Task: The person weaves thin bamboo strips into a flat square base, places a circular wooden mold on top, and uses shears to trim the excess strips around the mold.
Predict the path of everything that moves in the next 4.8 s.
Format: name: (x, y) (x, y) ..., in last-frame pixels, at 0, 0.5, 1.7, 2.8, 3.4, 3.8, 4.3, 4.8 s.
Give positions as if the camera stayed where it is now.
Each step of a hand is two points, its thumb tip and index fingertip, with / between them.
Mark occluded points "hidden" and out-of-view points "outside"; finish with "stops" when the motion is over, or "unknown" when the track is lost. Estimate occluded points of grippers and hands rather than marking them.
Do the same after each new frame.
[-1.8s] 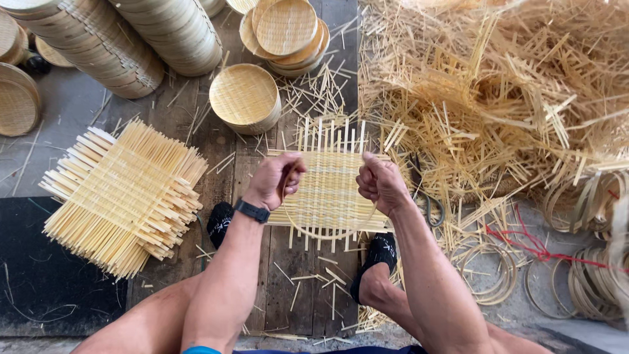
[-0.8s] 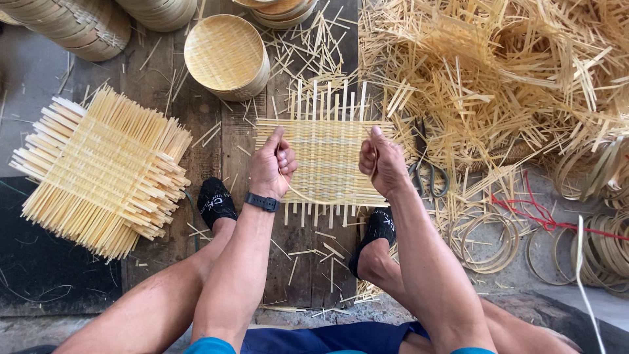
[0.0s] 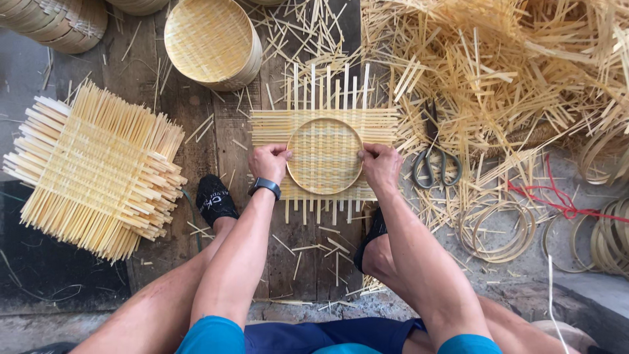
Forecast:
woven bamboo mat: (324, 154) (324, 154) (324, 154) (330, 142) (325, 154) (324, 159) (335, 142) (336, 164)
thin bamboo hoop: (324, 156) (323, 160) (324, 162) (324, 156) (325, 154) (324, 159) (335, 142) hidden
left hand: (289, 152)/(283, 148) (288, 160)/(283, 152) (287, 162)/(283, 158) (319, 122)/(318, 123) (321, 118)/(319, 121) (315, 114)/(313, 124) (338, 136)/(317, 114) (332, 193)/(340, 186)
right hand: (362, 151)/(365, 144) (361, 149)/(364, 146) (359, 152)/(362, 150) (305, 192)/(301, 162) (333, 126)/(327, 113) (334, 118)/(335, 129) (476, 147)/(483, 154) (424, 181)/(441, 167)

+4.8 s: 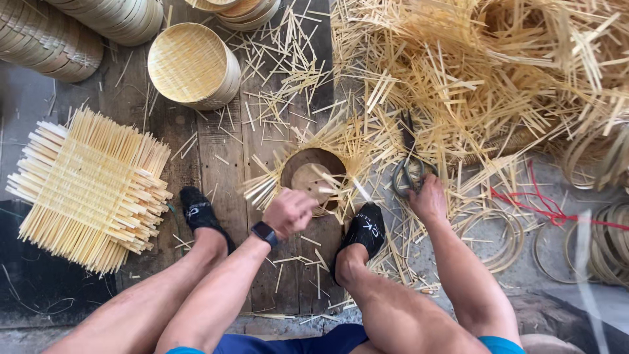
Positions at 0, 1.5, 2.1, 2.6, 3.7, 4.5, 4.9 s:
woven bamboo mat: (313, 180) (304, 172) (302, 172) (308, 172) stops
round wooden mold: (313, 180) (305, 172) (303, 172) (311, 172) (313, 177) (305, 176) (308, 175)
large metal shears: (411, 159) (361, 170) (361, 169) (372, 173) (367, 167) (359, 169) (365, 169)
left hand: (309, 209)/(316, 202) (322, 201)/(314, 154) (328, 181)/(296, 151) (324, 197)/(321, 155) (319, 202)/(316, 156) (320, 194)/(315, 161) (314, 198)/(323, 172)
right hand: (408, 192)/(424, 177) (366, 181)/(381, 182) (374, 173)/(384, 166) (373, 178)/(392, 161) (380, 172)/(390, 175) (357, 179)/(381, 163) (372, 178)/(385, 166)

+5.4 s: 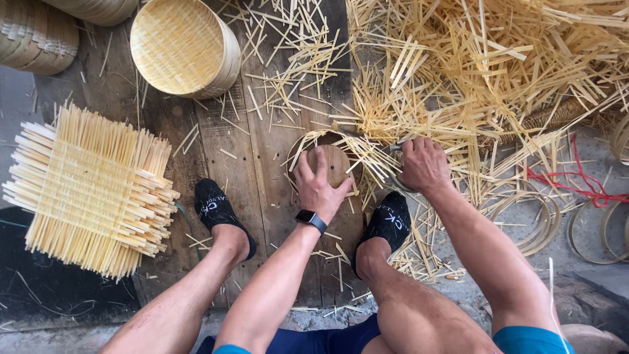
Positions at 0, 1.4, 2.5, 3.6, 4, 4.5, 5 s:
woven bamboo mat: (325, 165) hidden hidden hidden hidden (321, 173) (339, 170)
round wooden mold: (326, 165) (331, 170) (329, 175) (338, 178) (335, 172) (332, 178) (353, 181)
large metal shears: (391, 149) (425, 140) (419, 145) (417, 150) stops
left hand: (350, 180)/(319, 142) (352, 191)/(340, 147) (320, 135)/(313, 133) (307, 172)/(303, 168) (319, 192)/(321, 191) (308, 188)/(298, 168) (322, 170)/(323, 158)
right hand: (405, 164)/(412, 149) (423, 155)/(438, 160) (411, 173)/(433, 154) (368, 183)/(368, 185) (361, 189)/(360, 195) (356, 182)/(365, 166) (361, 188)/(364, 172)

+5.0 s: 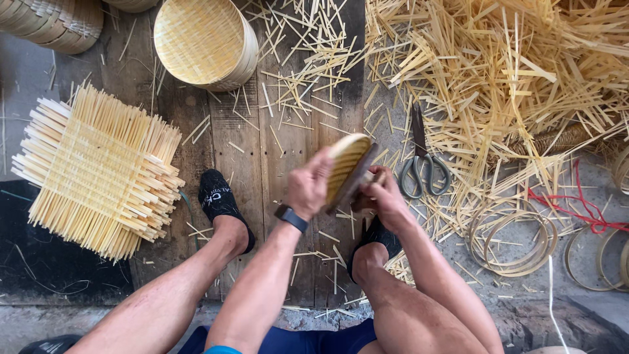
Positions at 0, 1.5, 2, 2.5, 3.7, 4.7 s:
woven bamboo mat: (342, 167) (197, 31) (208, 36) stops
thin bamboo hoop: (342, 165) (197, 31) (208, 36) stops
round wooden mold: (356, 179) (383, 200) (341, 166) (329, 166) hidden hidden
woven bamboo mat: (96, 167) (96, 167) (96, 167) (72, 184) (327, 162) (329, 160)
left hand: (327, 165)/(328, 154) (206, 84)/(217, 73) (306, 156)/(301, 147) (159, 192)/(122, 167) (334, 226)/(330, 212) (317, 184)/(307, 153)
right hand: (365, 186)/(368, 170) (410, 207)/(392, 198) (379, 162)/(354, 165) (371, 189)/(365, 188) (398, 181)/(389, 177) (359, 187)/(372, 167)

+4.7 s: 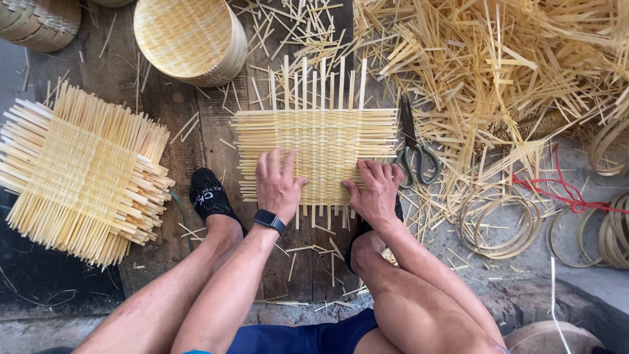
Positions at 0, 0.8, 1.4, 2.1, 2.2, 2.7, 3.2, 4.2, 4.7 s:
thin bamboo hoop: (499, 222) (506, 231) (414, 189) (287, 289) (296, 284) (261, 206) (280, 213) (310, 168) (314, 162)
left hand: (305, 180)/(295, 149) (316, 204)/(324, 166) (359, 151)/(356, 118) (281, 136)/(295, 193) (279, 141)/(294, 188) (228, 141)/(244, 152) (262, 140)/(255, 159) (282, 159)/(278, 154) (285, 155)/(279, 151)
right hand: (347, 182)/(359, 161) (458, 217)/(479, 218) (462, 217)/(458, 214) (306, 193)/(298, 189) (303, 192)/(297, 188) (364, 130)/(344, 146) (351, 138)/(362, 168) (357, 160)/(358, 146) (357, 154)/(364, 145)

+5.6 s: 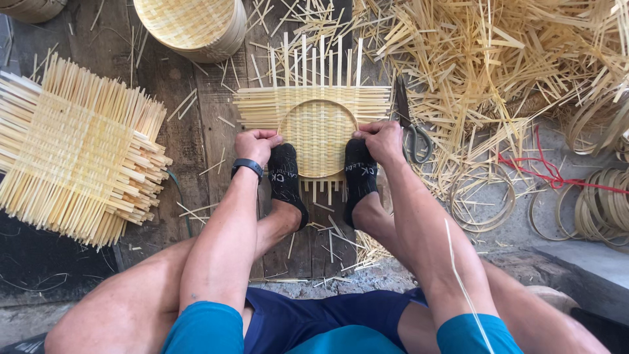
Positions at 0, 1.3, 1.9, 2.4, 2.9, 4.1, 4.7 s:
round wooden mold: hidden hidden hidden hidden (320, 110) (323, 124) (323, 124)
large metal shears: (407, 124) (407, 124) (407, 124) (407, 124) (407, 124) (377, 134) (372, 129)
woven bamboo mat: (316, 133) (326, 118) (318, 131) (318, 132) (316, 110) (318, 126) (319, 126)
left hand: (280, 139)/(276, 135) (324, 100)/(322, 91) (320, 88)/(319, 96) (317, 88)/(314, 93) (331, 145)/(344, 140) (345, 145)/(315, 105) (345, 148)/(320, 106)
right hand: (356, 136)/(362, 129) (305, 158)/(300, 133) (331, 94)/(329, 92) (375, 67)/(374, 76) (424, 159)/(426, 156) (373, 159)/(392, 154) (372, 151)/(390, 148)

